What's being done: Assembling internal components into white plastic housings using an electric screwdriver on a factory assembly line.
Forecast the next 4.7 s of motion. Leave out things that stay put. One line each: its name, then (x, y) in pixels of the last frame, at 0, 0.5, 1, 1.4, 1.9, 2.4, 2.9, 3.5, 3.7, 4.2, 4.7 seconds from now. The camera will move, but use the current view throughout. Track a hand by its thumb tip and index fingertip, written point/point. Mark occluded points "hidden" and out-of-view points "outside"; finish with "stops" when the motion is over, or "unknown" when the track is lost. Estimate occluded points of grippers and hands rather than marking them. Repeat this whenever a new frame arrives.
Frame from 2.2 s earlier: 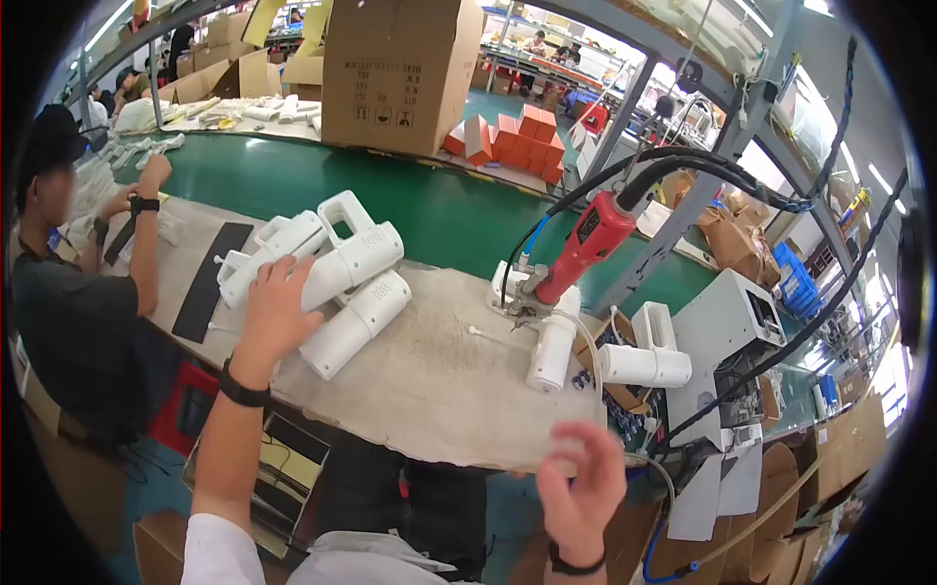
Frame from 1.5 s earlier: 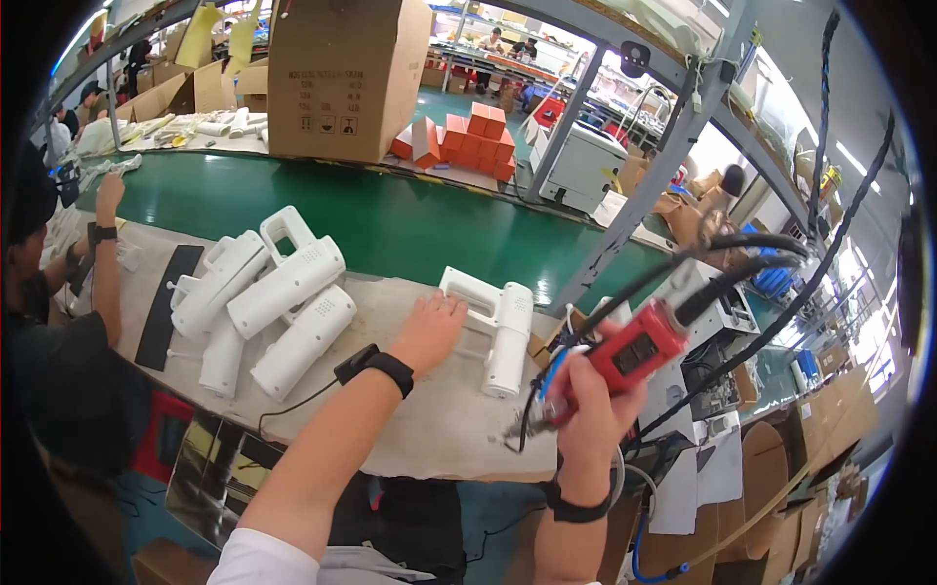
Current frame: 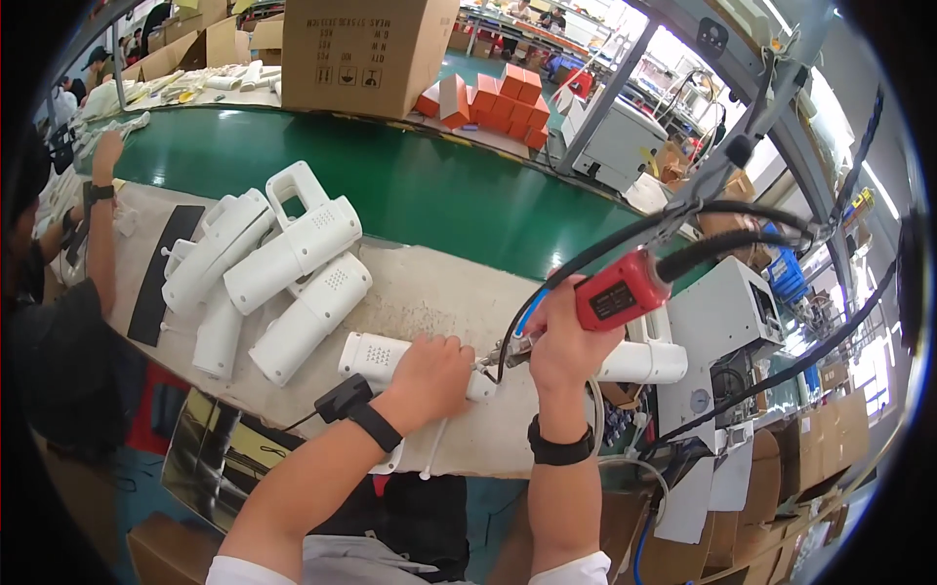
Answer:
red electric screwdriver: (600, 303) (671, 358) (578, 340) (772, 425) (788, 443) (795, 437) (611, 310) (520, 283) (575, 304) (546, 319) (586, 300)
white plastic housing with handle: (410, 371) (405, 377) (403, 377) (470, 406) (498, 417) (485, 412) (421, 393) (407, 393) (409, 382) (418, 376) (418, 385)
left hand: (465, 401)/(457, 366) (463, 398)/(457, 367) (455, 401)/(461, 361) (373, 402)/(385, 331) (381, 399)/(396, 337) (388, 404)/(400, 342) (410, 411)/(398, 356) (416, 411)/(400, 356) (420, 401)/(400, 348) (427, 393)/(409, 342) (419, 407)/(390, 337)
right hand: (563, 275)/(565, 279) (626, 317)/(623, 313) (531, 321)/(533, 322) (740, 407)/(736, 375) (765, 413)/(774, 395) (757, 420)/(761, 402) (537, 277)/(538, 281) (472, 268)/(475, 267) (526, 264)/(526, 264) (492, 296)/(496, 300) (547, 258)/(544, 250)

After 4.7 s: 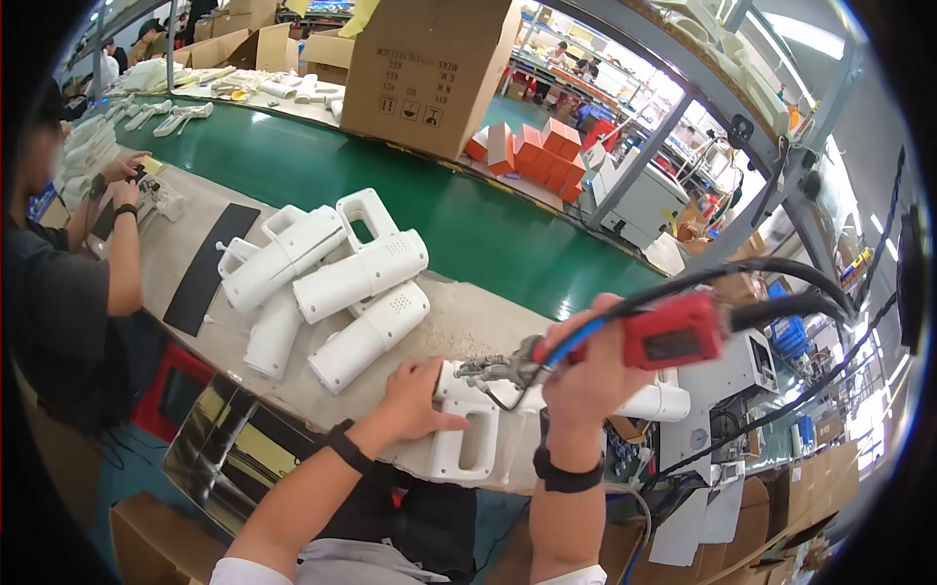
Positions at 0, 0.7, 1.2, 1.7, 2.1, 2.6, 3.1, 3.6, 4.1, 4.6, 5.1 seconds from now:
red electric screwdriver: (644, 336) (561, 300) (614, 335) (560, 343) (597, 346) (686, 381) (649, 381) (699, 401) (598, 364) (684, 362) (624, 296)
white plastic housing with handle: (477, 401) (478, 403) (480, 399) (482, 406) (479, 400) (494, 366) (486, 354) (486, 352) (487, 350) (487, 357) (411, 487)
left hand: (462, 423)/(440, 358) (471, 425)/(439, 386) (468, 433)/(447, 358) (472, 437)/(455, 358) (466, 433)/(446, 355) (474, 408)/(456, 350) (469, 392)/(452, 334) unknown
right hand: (617, 304)/(613, 298) (515, 280)/(512, 281) (565, 313)/(563, 309) (519, 332)/(530, 325) (548, 328)/(555, 327) (651, 367)/(657, 354) (619, 360)/(615, 356) (646, 371)/(644, 370) (549, 351)/(547, 347) (648, 354)/(655, 338) (498, 526)/(509, 489)

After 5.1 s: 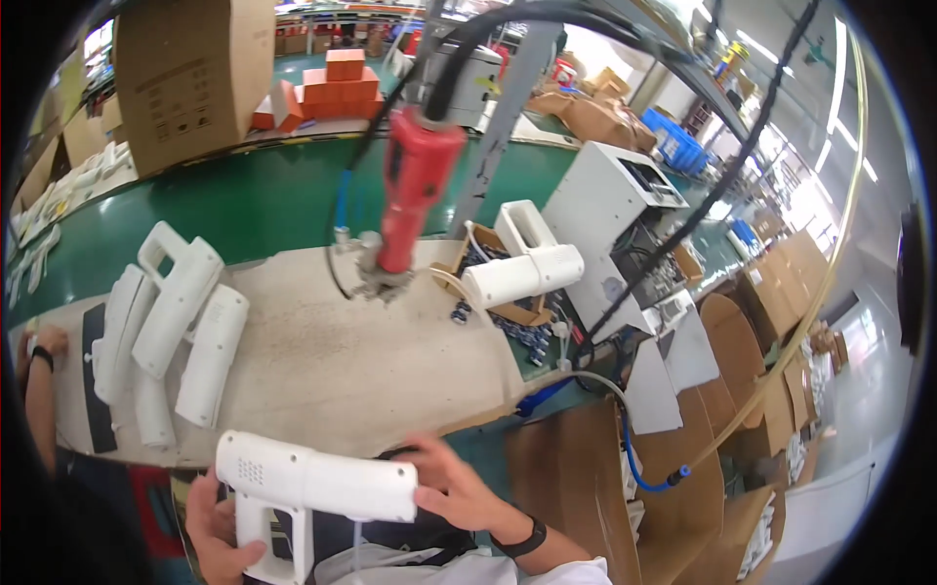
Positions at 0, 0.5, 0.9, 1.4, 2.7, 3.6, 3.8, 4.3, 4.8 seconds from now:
red electric screwdriver: (411, 183) (411, 183) (411, 183) (411, 183) (603, 266) (519, 227) (521, 224) (491, 238) (439, 244)
white plastic housing with handle: (300, 490) (545, 528) (660, 505) hidden hidden hidden hidden hidden hidden
white plastic housing with handle: hidden hidden hidden (208, 371) (310, 371) (307, 381) (309, 379) (304, 385) (302, 385)
left hand: (260, 544)/(202, 469) (363, 551)/(359, 474) (337, 522)/(326, 457) (269, 496)/(234, 440) (385, 425)/(398, 384) (373, 380)/(357, 352) (378, 376)/(360, 351) (380, 382)/(352, 355) (371, 382)/(347, 356)
right hand: (409, 491)/(406, 444) (621, 519)/(597, 513) (677, 542)/(670, 534) (585, 546)/(555, 518) (552, 282)/(558, 259) (429, 227)/(438, 212) (433, 224)/(442, 209) (404, 224)/(412, 220) (363, 238)/(370, 242)

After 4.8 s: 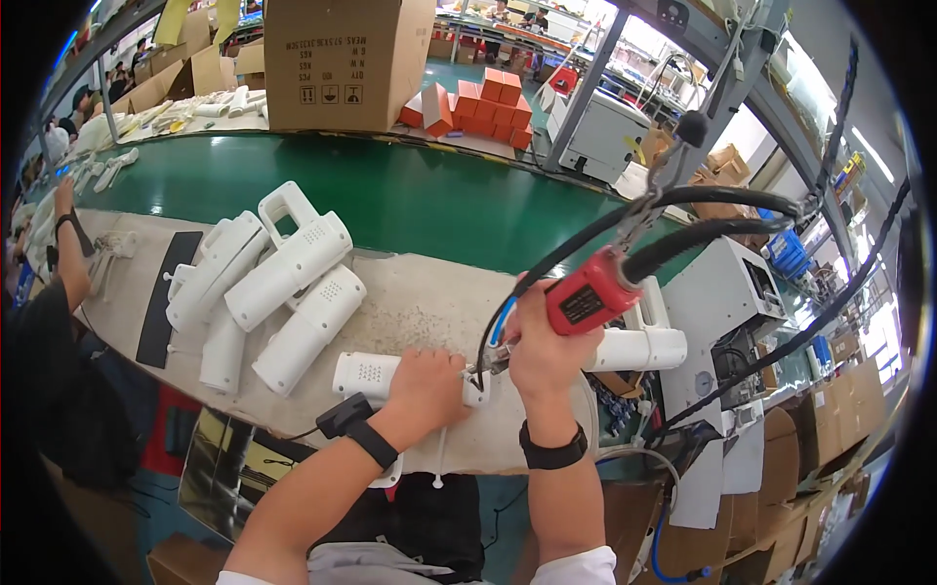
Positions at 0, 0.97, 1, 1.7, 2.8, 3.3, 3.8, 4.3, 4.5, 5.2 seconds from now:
red electric screwdriver: (580, 301) (581, 336) (586, 334) (568, 271) (564, 318) (529, 252) (491, 260) (558, 292) (506, 292) (614, 305)
white plastic housing with handle: (401, 388) (401, 394) (402, 395) (429, 402) (443, 386) (447, 391) (443, 393) (451, 379) (448, 384) (459, 374)
left hand: (465, 406)/(452, 374) (444, 417)/(432, 364) (434, 418)/(423, 361) (443, 429)/(422, 371) (437, 398)/(413, 342) (436, 420)/(403, 353) (438, 416)/(408, 353) (444, 414)/(408, 343) stops
right hand: (531, 281)/(535, 286) (534, 328)/(538, 325) (542, 327)/(547, 324) (489, 250)/(490, 259) (505, 304)/(505, 302) (455, 233)/(452, 236) (423, 252)/(421, 256) (471, 270)/(478, 269) (435, 282)/(448, 282) (533, 283)/(536, 282)

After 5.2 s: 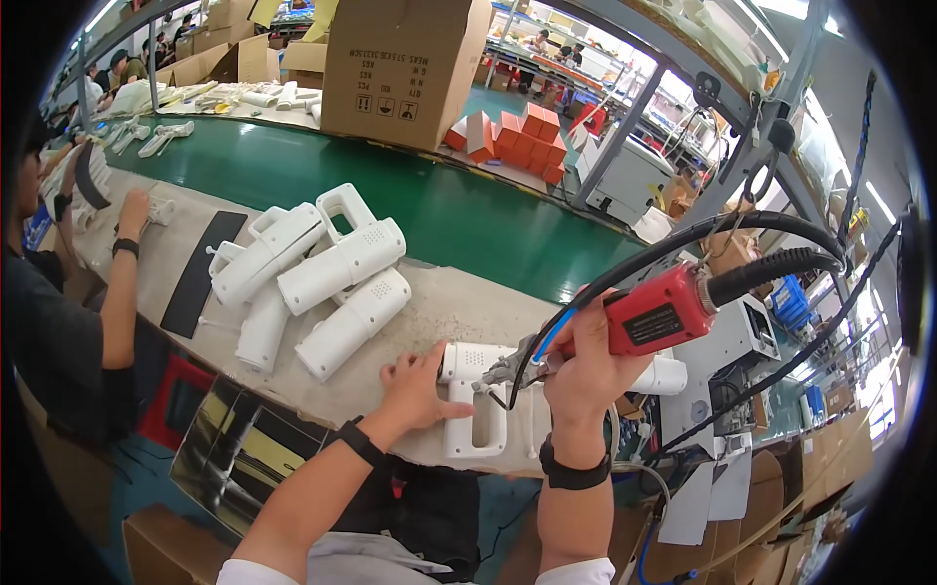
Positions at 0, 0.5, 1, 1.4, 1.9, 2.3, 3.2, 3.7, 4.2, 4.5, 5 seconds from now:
red electric screwdriver: (638, 319) (582, 310) (681, 337) (638, 348) (674, 363) (599, 349) (644, 313) stops
white plastic housing with handle: (486, 377) (484, 379) (486, 349) (478, 341) (479, 343) (478, 342) (430, 386) (479, 504) outside outside hidden
left hand: (470, 414)/(438, 344) (470, 415)/(436, 344) (468, 392)/(443, 332) (466, 383)/(440, 326) (468, 382)/(442, 325) (469, 382)/(444, 329) (400, 425)/(374, 360) (403, 526)/(420, 455) (417, 492)/(432, 441) (408, 491)/(414, 437) (352, 437)/(344, 368)
right hand: (588, 293)/(586, 294) (531, 293)/(529, 296) (623, 308)/(615, 305) (597, 327)/(593, 328) (599, 343)/(609, 332) (532, 337)/(546, 326) (616, 399)/(643, 374) (565, 533)/(551, 506) outside outside (571, 541)/(556, 540)

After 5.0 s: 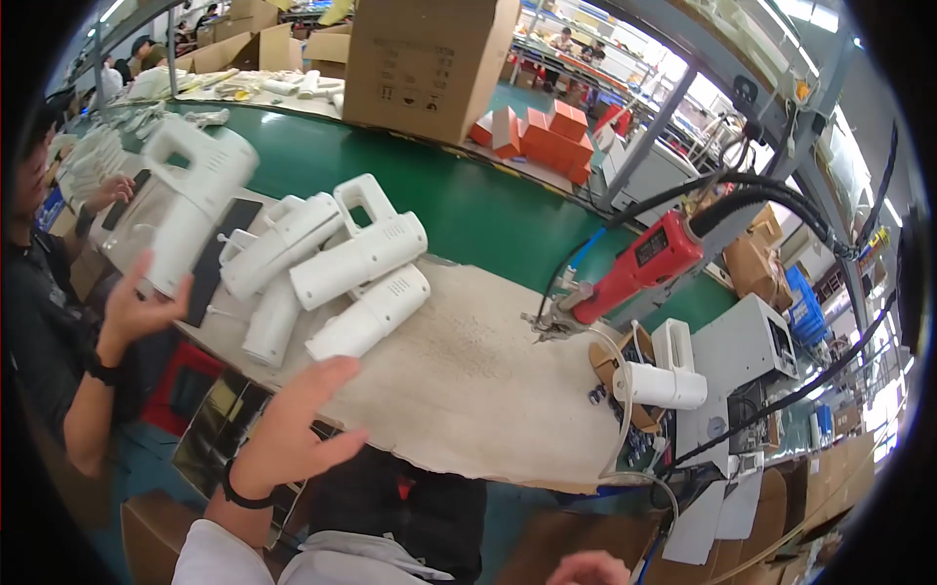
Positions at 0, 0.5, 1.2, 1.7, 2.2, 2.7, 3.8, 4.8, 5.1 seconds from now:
red electric screwdriver: (641, 266) (660, 311) (742, 416) (734, 389) (685, 357) (731, 381) (671, 315) (668, 335) (619, 330)
white plastic housing with handle: (198, 193) (420, 373) (517, 388) (477, 394) (476, 396) (479, 395) (492, 404) (503, 388) (497, 387)
left hand: (366, 441)/(362, 369) (399, 444)/(409, 378) (490, 464)/(545, 424) (518, 436)/(517, 398) (525, 432)/(520, 396) (528, 422)/(522, 390) (481, 433)/(468, 375) (493, 413)/(483, 358) (495, 416)/(482, 360)
right hand: (582, 561)/(566, 558) (614, 309)/(636, 293) (694, 401)/(716, 380) (690, 364)/(701, 357) (643, 335)/(647, 334) (680, 352)/(688, 345) (619, 292)/(625, 291) (615, 315)/(617, 315) (574, 320)/(581, 318)

